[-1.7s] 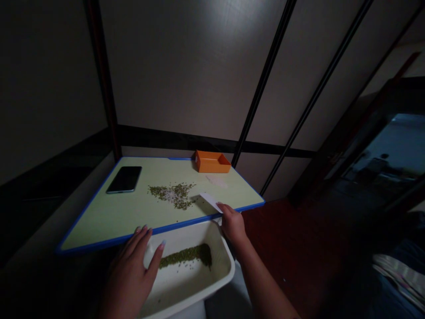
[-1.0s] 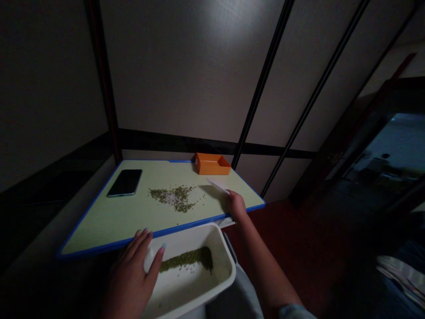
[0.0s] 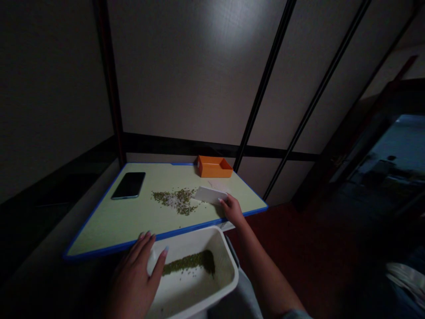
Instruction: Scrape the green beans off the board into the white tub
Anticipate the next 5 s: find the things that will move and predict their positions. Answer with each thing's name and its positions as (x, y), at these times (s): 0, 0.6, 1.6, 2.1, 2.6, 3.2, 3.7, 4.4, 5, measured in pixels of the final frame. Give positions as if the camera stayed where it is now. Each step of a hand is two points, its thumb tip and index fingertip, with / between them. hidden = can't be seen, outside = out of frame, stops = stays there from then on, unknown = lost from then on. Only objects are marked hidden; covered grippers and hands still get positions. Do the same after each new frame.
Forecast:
white paper card: (211, 196) (224, 197) (223, 198) (222, 197) (221, 197) (218, 196) (220, 198) stops
right hand: (219, 200)/(218, 201) (232, 200)/(231, 195) (230, 199)/(230, 196) (229, 199)/(229, 197) (227, 199)/(228, 196) (225, 198)/(225, 196) (227, 199)/(228, 197) stops

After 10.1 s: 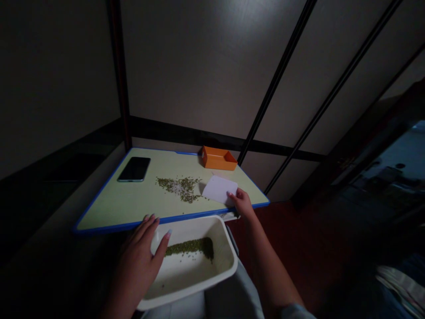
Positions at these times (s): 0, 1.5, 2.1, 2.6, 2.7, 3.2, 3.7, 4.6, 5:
white paper card: (220, 191) (214, 194) (204, 198) (201, 201) (200, 202) (228, 192) (208, 196) (228, 176) (227, 177)
left hand: (168, 235)/(161, 221) (168, 235)/(162, 221) (169, 235)/(162, 222) (168, 235)/(162, 220) (169, 235)/(161, 221) (167, 237)/(162, 221) (166, 237)/(161, 221) (165, 238)/(158, 220) (166, 244)/(161, 222)
right hand: (226, 193)/(227, 191) (221, 196)/(221, 194) (211, 200)/(211, 198) (209, 202)/(208, 200) (209, 203)/(208, 200) (235, 197)/(234, 195) (222, 211)/(212, 201) (232, 182)/(230, 183) (232, 181)/(230, 185)

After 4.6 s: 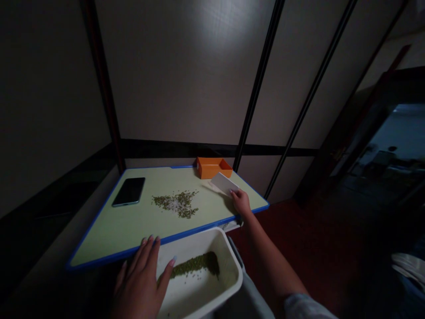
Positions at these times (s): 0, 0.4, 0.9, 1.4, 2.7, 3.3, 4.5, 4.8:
white paper card: (224, 184) (224, 185) (224, 188) (214, 197) (216, 191) (210, 196) (213, 202) (213, 202)
left hand: (165, 261)/(158, 242) (168, 267)/(161, 243) (168, 266)/(160, 243) (168, 265)/(159, 244) (168, 266)/(162, 243) (165, 266)/(161, 243) (164, 260)/(167, 242) (169, 259)/(167, 242)
right hand: (230, 190)/(228, 191) (229, 190)/(228, 193) (231, 191)/(232, 187) (221, 198)/(223, 186) (224, 194)/(227, 183) (218, 195)/(217, 183) (220, 201)/(219, 186) (220, 201)/(220, 186)

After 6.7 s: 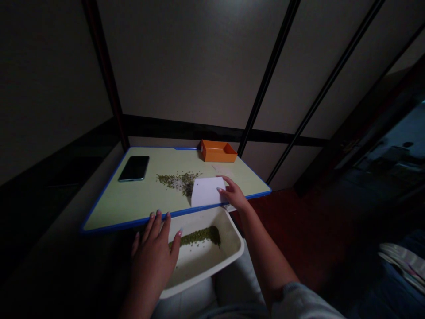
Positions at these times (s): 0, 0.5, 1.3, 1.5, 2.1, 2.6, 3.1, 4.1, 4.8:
white paper card: (209, 191) (221, 179) (201, 203) (201, 197) (221, 180) (217, 168) (207, 173) (222, 187) (221, 187)
right hand: (216, 190)/(216, 179) (228, 182)/(232, 173) (219, 211)/(206, 205) (217, 207)/(205, 200) (230, 189)/(226, 190) (222, 173)/(220, 174) (215, 177)/(213, 175) (233, 194)/(228, 196) (231, 194)/(228, 196)

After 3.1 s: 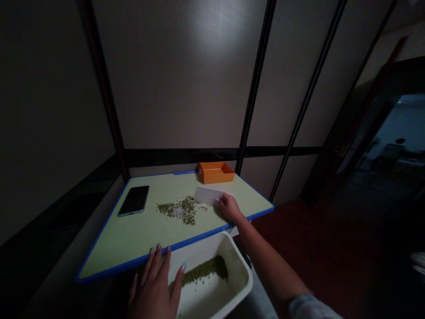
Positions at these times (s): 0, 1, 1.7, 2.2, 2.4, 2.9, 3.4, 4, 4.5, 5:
white paper card: (209, 196) (225, 209) (223, 209) (222, 209) (224, 209) (221, 211) (230, 210) (221, 225) (217, 224) (217, 223)
right hand: (217, 199)/(215, 197) (236, 216)/(232, 218) (235, 216)/(232, 218) (234, 216)/(231, 218) (234, 216)/(232, 217) (231, 219)/(228, 219) (241, 218)/(238, 219) (237, 230)/(227, 227) (233, 231)/(223, 226) (233, 230)/(223, 225)

